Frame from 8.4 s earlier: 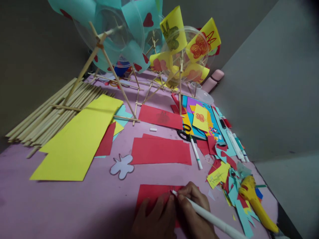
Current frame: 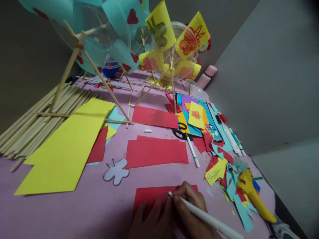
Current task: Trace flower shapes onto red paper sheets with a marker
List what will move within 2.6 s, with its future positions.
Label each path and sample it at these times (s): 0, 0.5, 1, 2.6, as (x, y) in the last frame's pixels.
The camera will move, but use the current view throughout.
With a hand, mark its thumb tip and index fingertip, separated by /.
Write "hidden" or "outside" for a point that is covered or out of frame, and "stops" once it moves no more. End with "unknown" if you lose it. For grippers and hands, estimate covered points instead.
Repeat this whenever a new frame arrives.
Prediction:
white marker: (205, 217) (218, 202) (232, 207) (226, 167)
red paper sheet: (166, 206) (166, 206) (166, 206) (163, 148)
right hand: (173, 198)/(177, 204) (190, 181)/(193, 192) (212, 174)/(209, 171) (207, 146)/(197, 154)

